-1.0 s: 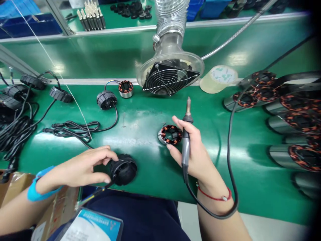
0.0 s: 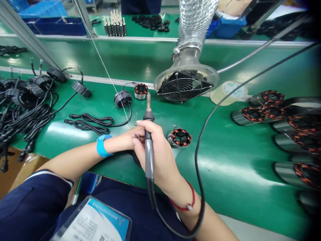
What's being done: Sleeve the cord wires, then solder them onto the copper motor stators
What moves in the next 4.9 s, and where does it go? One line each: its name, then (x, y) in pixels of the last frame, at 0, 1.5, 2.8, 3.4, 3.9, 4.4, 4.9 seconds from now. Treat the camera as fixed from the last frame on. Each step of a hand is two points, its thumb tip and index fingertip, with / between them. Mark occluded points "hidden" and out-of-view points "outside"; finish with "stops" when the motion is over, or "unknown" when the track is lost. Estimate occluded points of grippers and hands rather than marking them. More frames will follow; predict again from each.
soldering iron: (149, 149) (208, 153) hidden (215, 169) (215, 169) (214, 169) (197, 143)
black power cord with round cap: hidden (152, 157) (148, 138) stops
right hand: (138, 140)/(138, 124) (178, 145)/(194, 129) unknown

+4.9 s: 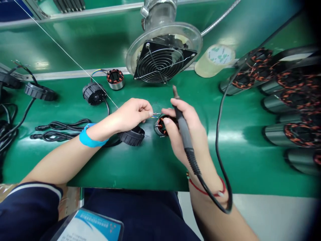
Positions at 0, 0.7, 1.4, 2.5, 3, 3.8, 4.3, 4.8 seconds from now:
soldering iron: (184, 131) (177, 130) hidden (199, 169) (201, 169) (175, 130) (173, 134) (179, 135)
black power cord with round cap: (132, 136) (133, 139) (134, 141) (134, 140) (134, 139) (133, 140) (133, 142) (134, 145)
left hand: (151, 114)/(150, 118) (149, 113)/(148, 114) (149, 119)/(149, 124) (149, 117)/(150, 123) (149, 117)/(151, 121) (150, 117)/(151, 122) (153, 117)/(153, 122) (155, 119)/(160, 122)
right hand: (166, 121)/(171, 101) (159, 122)/(170, 102) unknown

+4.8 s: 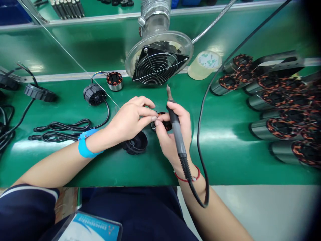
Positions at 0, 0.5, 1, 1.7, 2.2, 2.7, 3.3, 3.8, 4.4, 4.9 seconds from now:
soldering iron: (177, 131) (186, 132) (184, 135) (208, 175) (206, 173) (197, 156) (187, 140) (182, 132) (182, 132) (171, 132)
black power cord with round cap: (135, 143) (137, 144) (135, 142) (139, 143) (140, 143) (139, 143) (139, 142) (136, 141) (134, 136) (132, 130)
left hand: (154, 117)/(158, 120) (154, 120)/(150, 125) (151, 121)/(151, 125) (154, 121)/(157, 127) (154, 120)/(158, 126) (155, 120)/(158, 125) (154, 119)/(157, 125) (141, 123)/(148, 122) (157, 124)/(160, 124) (149, 115)/(146, 118)
right hand: (159, 122)/(167, 105) (161, 124)/(170, 107) (165, 126)/(174, 108) (180, 158)/(189, 150) (178, 156)/(188, 149) unknown

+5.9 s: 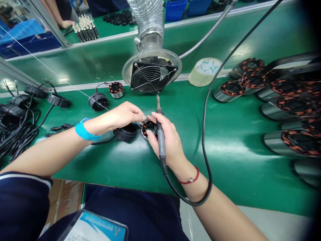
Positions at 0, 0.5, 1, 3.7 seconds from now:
soldering iron: (161, 137) (157, 136) (183, 139) hidden
copper-wound motor stator: (148, 129) (144, 129) (118, 102) (27, 64)
black power cord with round cap: (125, 132) (124, 139) (100, 110) (102, 48)
black power cord with round cap: (98, 102) (98, 102) (98, 102) (105, 44)
left hand: (146, 119)/(144, 123) (141, 129)/(137, 134) (115, 97)/(113, 89) (66, 50)/(59, 39)
right hand: (149, 132)/(150, 115) (148, 129)/(146, 117) (167, 127)/(174, 113) unknown

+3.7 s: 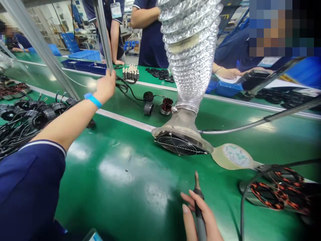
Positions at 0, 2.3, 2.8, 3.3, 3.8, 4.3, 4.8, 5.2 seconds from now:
soldering iron: hidden hidden hidden (221, 238) (192, 240) (202, 232) (192, 233) outside
black power cord with round cap: (148, 108) (89, 105) stops
black power cord with round cap: (148, 97) (97, 97) stops
black power cord with round cap: hidden hidden (23, 147) (96, 180) (137, 198) (136, 198) (136, 198) (133, 196)
black power cord with round cap: (88, 121) (88, 121) (88, 121) (88, 121) (88, 121) (95, 128) (70, 121) (70, 121)
thin solder wire: (121, 140) (121, 140) (121, 140) (121, 140) (121, 140) (121, 140) (43, 130) (109, 134)
left hand: (116, 87)/(115, 78) (34, 133)/(32, 128) (15, 90)/(6, 86) unknown

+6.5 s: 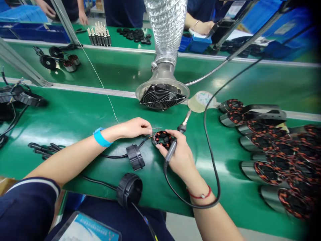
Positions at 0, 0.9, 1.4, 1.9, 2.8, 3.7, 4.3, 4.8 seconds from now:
soldering iron: (175, 144) (165, 149) (169, 147) (166, 148) (186, 155) (187, 161) (201, 175) (197, 174)
copper-wound motor stator: (162, 140) (156, 144) (159, 142) (160, 141) (168, 140) stops
left hand: (153, 133)/(149, 137) (158, 131)/(152, 137) (152, 141)/(145, 148) (154, 150)/(151, 153) (152, 153)/(148, 152) (165, 151)/(159, 156) (154, 135)/(153, 138) (155, 135)/(153, 137)
right hand: (158, 145)/(166, 131) (152, 152)/(155, 133) (155, 149)/(161, 130) (155, 149)/(158, 130) (165, 143)/(176, 128) (165, 148)/(180, 136) (182, 161)/(188, 156) (178, 162)/(185, 157)

